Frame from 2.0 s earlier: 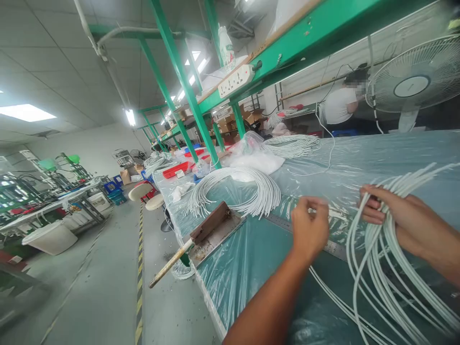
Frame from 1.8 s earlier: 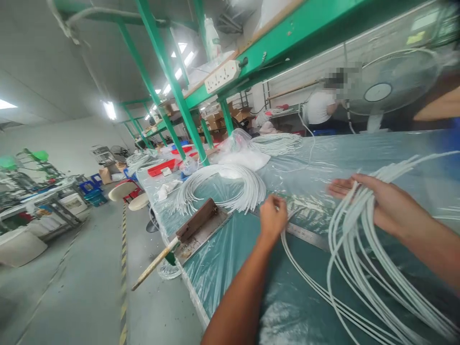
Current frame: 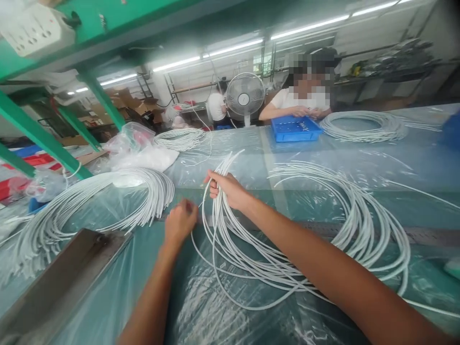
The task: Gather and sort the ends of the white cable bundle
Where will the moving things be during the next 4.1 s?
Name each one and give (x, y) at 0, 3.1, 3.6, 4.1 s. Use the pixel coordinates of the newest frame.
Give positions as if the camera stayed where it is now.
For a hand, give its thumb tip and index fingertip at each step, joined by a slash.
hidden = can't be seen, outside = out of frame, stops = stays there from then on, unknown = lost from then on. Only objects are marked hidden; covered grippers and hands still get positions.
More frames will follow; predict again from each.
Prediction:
white cable bundle: (280, 268) (232, 120) (246, 224) (260, 340)
right hand: (204, 170)/(205, 181) (435, 151)/(443, 146) unknown

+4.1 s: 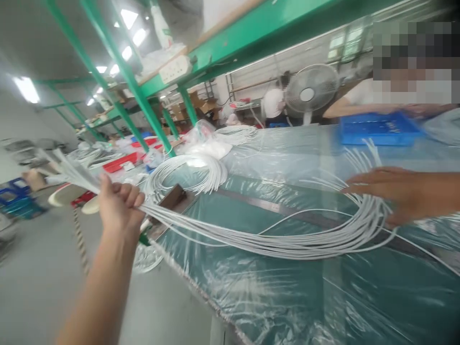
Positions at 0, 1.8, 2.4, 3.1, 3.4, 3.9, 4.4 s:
white cable bundle: (287, 248) (298, 268) (237, 234) (240, 236) (238, 234) (237, 233) (234, 229)
left hand: (100, 172)/(113, 193) (236, 179)/(234, 191) (231, 177)/(231, 189) (236, 178)/(239, 187) (237, 179)/(239, 188) (239, 179)/(243, 187) (237, 178)/(239, 189)
right hand: (384, 215)/(339, 189) (273, 197)/(269, 194) (229, 178)/(231, 178) (236, 177)/(238, 181) (238, 178)/(241, 182) (240, 175)/(244, 183) (239, 162)/(248, 169)

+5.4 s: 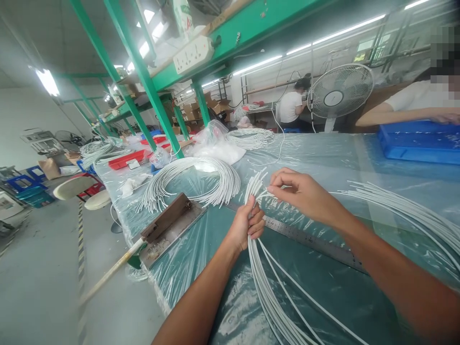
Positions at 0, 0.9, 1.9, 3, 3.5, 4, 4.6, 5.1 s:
white cable bundle: (264, 287) (264, 292) (264, 285) (263, 283) (261, 282) (261, 281) (259, 280) (258, 284)
left hand: (253, 193)/(254, 215) (252, 193)/(252, 215) (254, 193)/(254, 215) (253, 192)/(255, 215) (259, 198)/(255, 218) (254, 195)/(256, 217) (248, 202)/(245, 223) (245, 202)/(243, 224)
right hand: (268, 187)/(277, 198) (270, 186)/(261, 188) (266, 191)/(262, 177) (275, 169)/(263, 176) (265, 184)/(263, 181) (263, 197)/(268, 199) (277, 190)/(268, 202) (274, 208)/(256, 216)

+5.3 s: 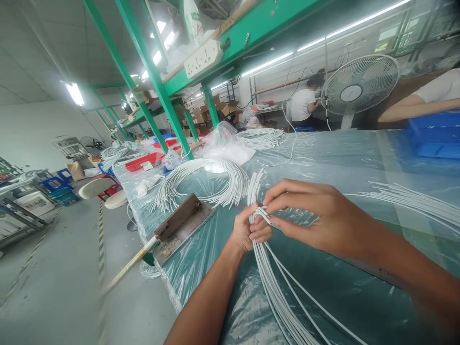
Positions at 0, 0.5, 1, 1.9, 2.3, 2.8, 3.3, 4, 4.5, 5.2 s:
left hand: (255, 202)/(256, 223) (261, 201)/(263, 223) (274, 208)/(267, 225) (273, 206)/(264, 227) (278, 209)/(273, 225) (278, 207)/(269, 226) (272, 206)/(268, 223) (262, 213)/(267, 226) (258, 197)/(264, 231) (276, 215)/(268, 233)
right hand: (277, 214)/(267, 219) (282, 236)/(269, 249) (265, 202)/(269, 199) (286, 214)/(279, 221) (272, 194)/(276, 204) (274, 194)/(277, 202) (279, 205)/(284, 208) (266, 204)/(268, 207) (279, 214)/(274, 215) (284, 199)/(283, 199)

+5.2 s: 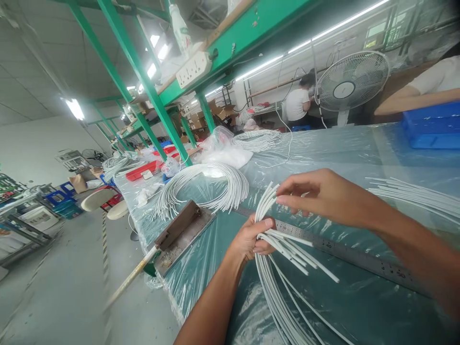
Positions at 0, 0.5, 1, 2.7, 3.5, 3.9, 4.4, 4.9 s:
white cable bundle: (272, 291) (272, 292) (272, 292) (268, 291) (266, 293) (263, 295) (275, 316) (280, 309)
left hand: (271, 219)/(265, 238) (264, 210)/(277, 240) (269, 216)/(261, 242) (259, 207)/(279, 244) (277, 216)/(281, 244) (277, 214)/(280, 241) (308, 232)/(299, 259) (306, 233)/(299, 251)
right hand: (277, 203)/(277, 203) (283, 218)/(294, 226) (282, 209)/(277, 199) (284, 223)/(287, 223) (286, 198)/(287, 214) (281, 187)/(280, 201) (302, 227)/(313, 230) (319, 209)/(331, 213)

